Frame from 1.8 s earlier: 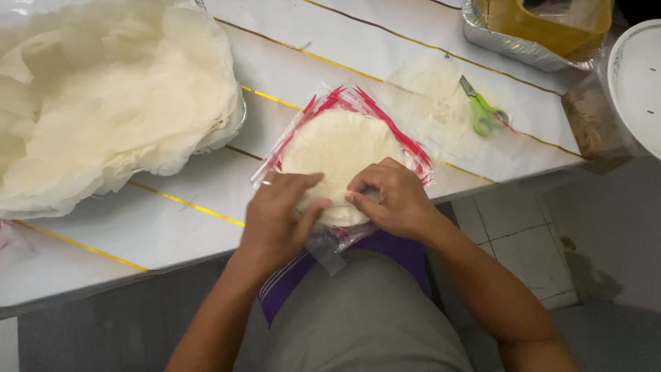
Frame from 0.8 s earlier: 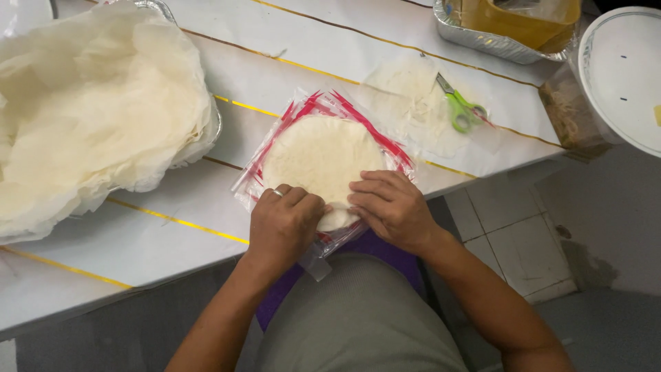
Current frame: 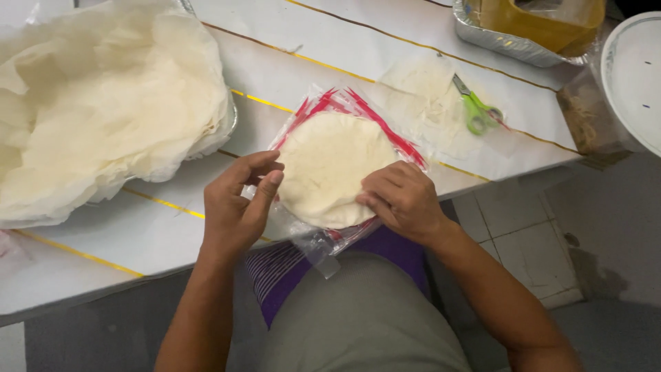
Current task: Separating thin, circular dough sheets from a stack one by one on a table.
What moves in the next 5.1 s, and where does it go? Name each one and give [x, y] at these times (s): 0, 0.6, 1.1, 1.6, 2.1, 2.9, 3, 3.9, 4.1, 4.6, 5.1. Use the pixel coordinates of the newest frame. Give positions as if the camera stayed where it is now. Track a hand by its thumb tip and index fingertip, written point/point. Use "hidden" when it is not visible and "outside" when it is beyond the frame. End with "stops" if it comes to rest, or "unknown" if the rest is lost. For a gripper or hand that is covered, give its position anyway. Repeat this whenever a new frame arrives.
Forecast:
left hand: [280, 173]/[279, 155] [347, 204]/[338, 201] [339, 196]/[331, 194] [331, 189]/[325, 193] [330, 186]/[323, 189] [324, 188]/[328, 188] [325, 187]/[328, 189] [318, 172]/[320, 170] [319, 171]/[319, 169] [327, 204]/[314, 154] [341, 186]/[341, 180]
right hand: [359, 197]/[364, 191] [359, 196]/[365, 191] [368, 188]/[372, 186] [365, 181]/[371, 179] [366, 177]/[371, 173] [372, 176]/[373, 171] [371, 175]/[373, 170] [370, 163]/[375, 162] [369, 163]/[374, 164] [355, 176]/[363, 165] [383, 171]/[373, 164]

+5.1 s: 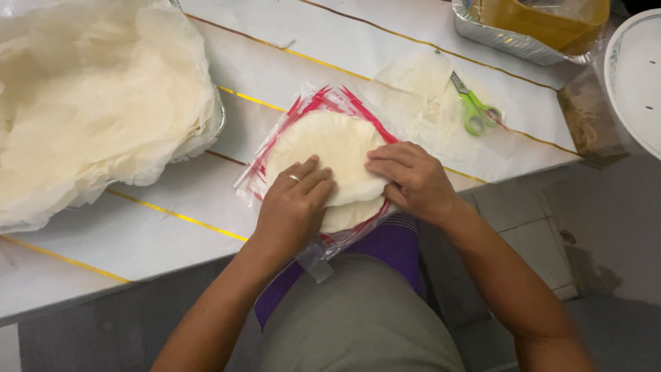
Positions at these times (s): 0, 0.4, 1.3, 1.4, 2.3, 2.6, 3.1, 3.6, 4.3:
stack of round dough sheets: [329, 168] [328, 169] [330, 170] [331, 170] [331, 172] [326, 179] [321, 182] [319, 184] [319, 187]
left hand: [334, 190]/[334, 184] [319, 187]/[326, 180] [315, 181]/[321, 169] [315, 181]/[321, 169] [315, 181]/[319, 167] [308, 191]/[313, 179] [324, 198]/[323, 184] [315, 204]/[301, 185] [310, 212]/[295, 195]
right hand: [377, 174]/[367, 167] [370, 173]/[367, 171] [370, 157]/[370, 157] [370, 158]/[369, 156] [370, 167]/[366, 159] [368, 182]/[366, 173] [369, 184]/[358, 175] stops

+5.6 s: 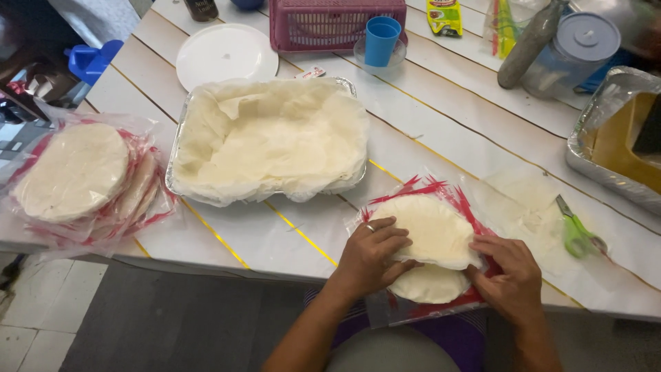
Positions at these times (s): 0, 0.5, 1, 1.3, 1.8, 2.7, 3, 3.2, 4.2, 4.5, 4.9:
left hand: [418, 262]/[407, 244] [419, 261]/[408, 244] [424, 259]/[410, 243] [422, 256]/[417, 242] [419, 261]/[424, 248] [417, 239]/[420, 237] [421, 236]/[418, 233] [418, 232]/[416, 231] [417, 242]/[416, 227] [413, 245]/[418, 238] [404, 242]/[415, 233]
right hand: [465, 263]/[472, 244] [463, 263]/[474, 245] [462, 265]/[470, 247] [460, 264]/[467, 248] [469, 259]/[468, 247] [465, 245]/[468, 243] [464, 241]/[467, 239] [463, 238]/[468, 237] [448, 243]/[453, 242] [450, 262]/[458, 241] [449, 252]/[455, 247]

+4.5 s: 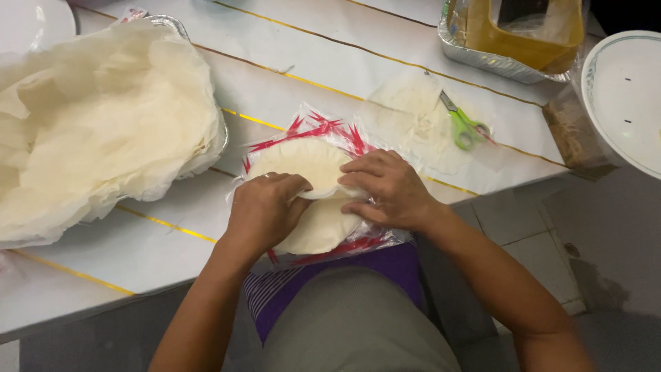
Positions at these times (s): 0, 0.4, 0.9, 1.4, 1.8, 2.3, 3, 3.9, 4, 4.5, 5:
left hand: [303, 201]/[306, 192] [295, 201]/[302, 188] [291, 187]/[299, 176] [292, 181]/[295, 170] [292, 181]/[293, 170] [291, 177]/[292, 169] [288, 166]/[289, 170] [286, 161]/[286, 166] stops
right hand: [339, 208]/[343, 183] [339, 198]/[344, 189] [338, 188]/[343, 178] [339, 179]/[345, 173] [344, 179]/[348, 177] [341, 183]/[345, 177] [340, 173]/[347, 173] [340, 167]/[347, 166] [341, 165]/[347, 167] stops

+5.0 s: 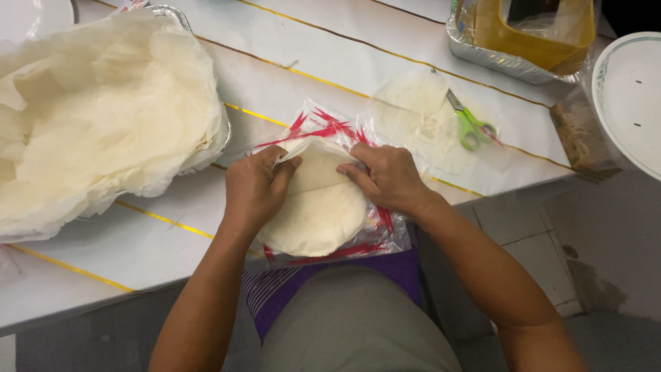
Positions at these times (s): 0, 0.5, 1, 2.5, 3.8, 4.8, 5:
left hand: [294, 158]/[291, 167] [290, 156]/[291, 164] [292, 160]/[292, 165] [277, 191]/[280, 182] [278, 168]/[279, 154] [292, 202]/[306, 191] [290, 193]/[302, 184]
right hand: [345, 161]/[353, 165] [344, 162]/[352, 165] [344, 163]/[353, 165] [329, 176]/[331, 172] [332, 164]/[338, 163] [350, 207]/[351, 182] [353, 195]/[351, 185]

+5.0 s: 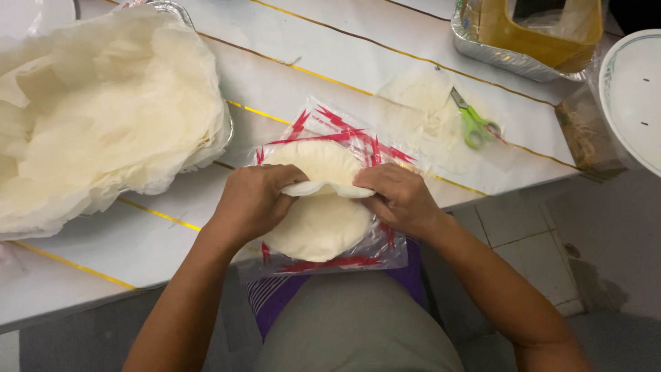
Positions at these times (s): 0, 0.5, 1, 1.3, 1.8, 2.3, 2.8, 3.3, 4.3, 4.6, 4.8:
left hand: [293, 192]/[305, 182] [291, 173]/[299, 165] [289, 171]/[295, 166] [289, 167]/[292, 162] [285, 161]/[289, 161] [285, 158]/[289, 161] [280, 154]/[283, 161] [279, 153]/[280, 163] [273, 149]/[274, 158] stops
right hand: [356, 194]/[354, 184] [357, 174]/[356, 175] [353, 172]/[349, 170] [352, 164]/[350, 167] [347, 156]/[351, 154] [344, 159]/[341, 165] [340, 149]/[340, 152] [340, 155]/[349, 156] [333, 153]/[334, 156] [333, 149]/[341, 153] [332, 149]/[344, 153]

